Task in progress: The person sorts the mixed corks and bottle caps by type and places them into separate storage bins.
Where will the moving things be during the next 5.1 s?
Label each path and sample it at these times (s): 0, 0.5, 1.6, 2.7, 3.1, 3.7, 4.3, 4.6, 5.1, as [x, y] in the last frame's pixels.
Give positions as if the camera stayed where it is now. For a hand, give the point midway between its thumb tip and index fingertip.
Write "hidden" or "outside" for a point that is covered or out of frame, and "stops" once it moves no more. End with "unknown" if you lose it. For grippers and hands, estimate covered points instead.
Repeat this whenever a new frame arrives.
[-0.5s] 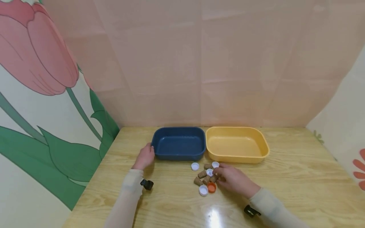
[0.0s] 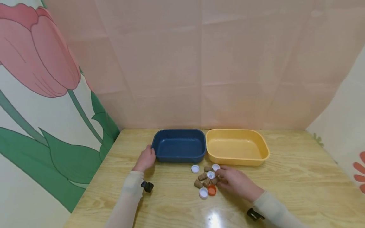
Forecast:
brown cork: [215, 181] [222, 166] [232, 137] [233, 140] stops
right hand: [224, 181] [230, 168] [240, 139] [240, 141] [240, 143] [239, 140] [226, 151] [222, 168] [221, 176]

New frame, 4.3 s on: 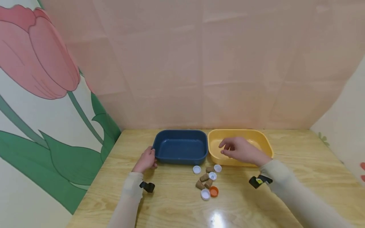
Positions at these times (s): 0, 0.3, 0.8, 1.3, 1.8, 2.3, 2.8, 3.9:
right hand: [228, 152] [224, 170] [223, 178] [222, 178] [223, 181] [222, 177] [221, 179] [222, 175]

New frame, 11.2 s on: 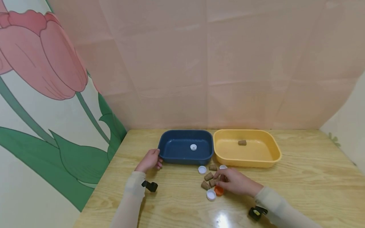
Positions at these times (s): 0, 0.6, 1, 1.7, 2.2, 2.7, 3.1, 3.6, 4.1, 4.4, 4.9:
brown cork: [213, 182] [213, 182] [214, 182] [224, 168] [232, 152] [234, 143] [235, 141] [237, 140] [237, 141] [241, 144] [255, 150]
orange bottle cap: [219, 191] [223, 203] stops
right hand: [222, 182] [223, 182] [224, 183] [235, 169] [242, 154] [243, 145] stops

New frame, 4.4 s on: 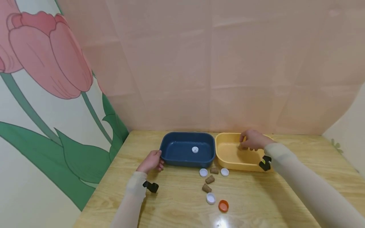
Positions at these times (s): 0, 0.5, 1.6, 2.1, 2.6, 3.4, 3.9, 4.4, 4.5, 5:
brown cork: [242, 147] [256, 154] [269, 156] stops
orange bottle cap: [224, 206] [224, 206] [224, 206] [224, 206] [224, 206] [223, 207] [222, 207] [222, 206] [222, 204] [220, 193]
right hand: [247, 145] [247, 146] [239, 169] [231, 192] [230, 207] [229, 211] [230, 210] [229, 209] [228, 208] [227, 195]

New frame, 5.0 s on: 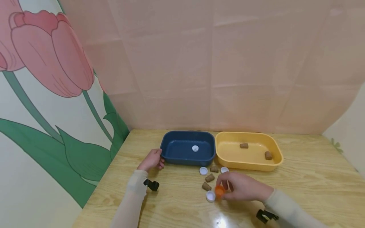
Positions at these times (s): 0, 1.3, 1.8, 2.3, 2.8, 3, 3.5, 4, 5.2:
orange bottle cap: [220, 191] [210, 153] [201, 144] [195, 138] [192, 138] [192, 137] [194, 140] [196, 141] [197, 145]
right hand: [227, 193] [215, 155] [207, 146] [201, 140] [198, 140] [199, 140] [201, 143] [202, 144] [205, 146]

